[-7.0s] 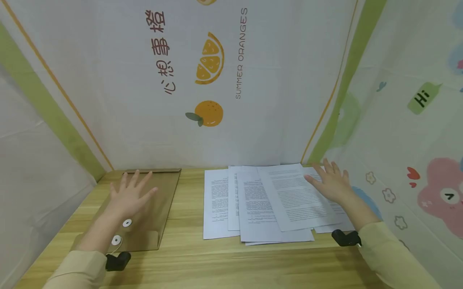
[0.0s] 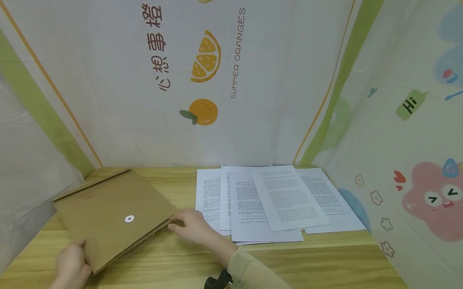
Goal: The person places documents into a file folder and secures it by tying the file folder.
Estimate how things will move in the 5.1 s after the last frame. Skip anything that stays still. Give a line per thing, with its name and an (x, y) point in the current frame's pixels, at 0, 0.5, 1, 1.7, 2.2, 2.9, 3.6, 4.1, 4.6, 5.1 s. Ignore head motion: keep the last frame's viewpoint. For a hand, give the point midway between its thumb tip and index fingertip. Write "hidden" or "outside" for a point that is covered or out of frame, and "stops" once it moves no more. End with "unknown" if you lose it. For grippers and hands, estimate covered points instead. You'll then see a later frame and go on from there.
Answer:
brown string-tie file folder: (116, 215) (119, 212) (123, 211) (124, 212) (124, 212) (123, 210) (121, 208) (123, 210) stops
right hand: (164, 224) (162, 232) (166, 236) (169, 236) (169, 237) (169, 237) (169, 236) (172, 237) (175, 236) (183, 229)

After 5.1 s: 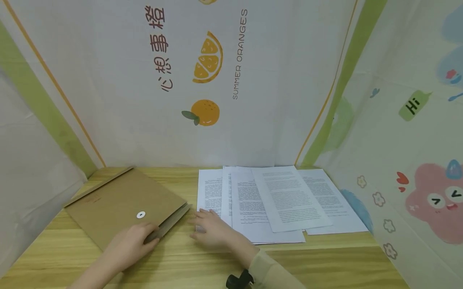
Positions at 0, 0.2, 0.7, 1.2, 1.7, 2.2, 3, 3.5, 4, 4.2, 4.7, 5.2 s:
white printed document: (289, 198) (289, 198) (289, 198) (289, 198) (289, 198) (289, 198) (289, 198) (288, 200) (284, 200) (282, 196) (282, 186) (273, 179)
left hand: (156, 238) (163, 230) (180, 212) (202, 201) (223, 198) (240, 198) (252, 203) (257, 206) (260, 214) (259, 212) (257, 207) (247, 203)
right hand: (185, 229) (195, 221) (232, 201) (270, 184) (303, 181) (318, 187) (316, 197) (313, 198) (307, 200) (307, 198) (306, 194) (301, 183)

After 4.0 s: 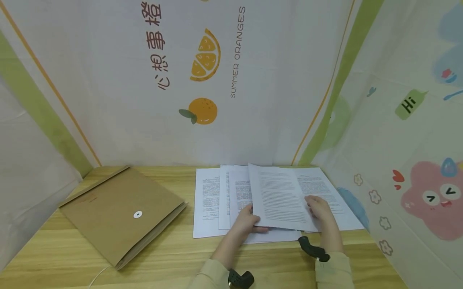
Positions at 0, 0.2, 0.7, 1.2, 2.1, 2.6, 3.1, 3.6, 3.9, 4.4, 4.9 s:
white printed document: (281, 198) (280, 195) (280, 185) (270, 178) (255, 191) (239, 196) (219, 180) (222, 187) (226, 196) (220, 209) (218, 216)
left hand: (257, 213) (257, 211) (255, 206) (245, 202) (226, 195) (210, 197) (195, 193) (184, 193) (167, 192) (149, 207) (145, 239)
right hand: (305, 198) (305, 197) (304, 192) (298, 181) (285, 182) (273, 185) (263, 189) (256, 200) (260, 205) (253, 215) (251, 218)

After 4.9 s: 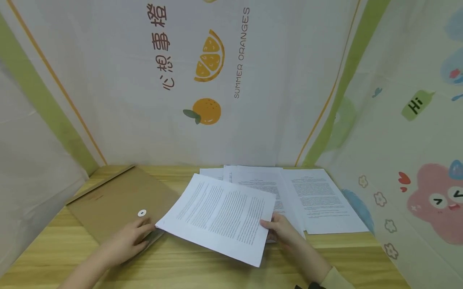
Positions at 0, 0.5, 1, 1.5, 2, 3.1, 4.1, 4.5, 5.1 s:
white printed document: (221, 216) (218, 222) (219, 221) (220, 231) (212, 227) (181, 224) (169, 222) (165, 221) (160, 218)
right hand: (254, 218) (253, 221) (255, 221) (256, 225) (249, 224) (213, 221) (189, 224) (178, 223) (169, 219)

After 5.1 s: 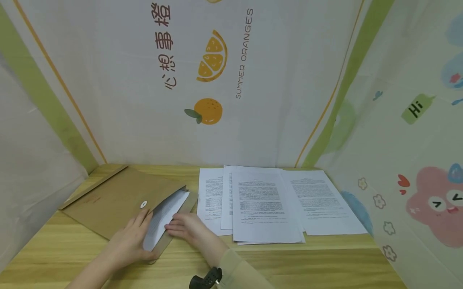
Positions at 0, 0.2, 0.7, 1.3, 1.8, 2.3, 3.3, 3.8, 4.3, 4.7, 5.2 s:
left hand: (151, 234) (151, 234) (151, 235) (153, 236) (157, 231) (168, 217) (216, 205) (222, 199) (224, 203) (227, 209) (223, 204)
right hand: (169, 218) (167, 217) (163, 214) (167, 212) (178, 213) (205, 199) (274, 194) (284, 197) (284, 197) (282, 196) (273, 201)

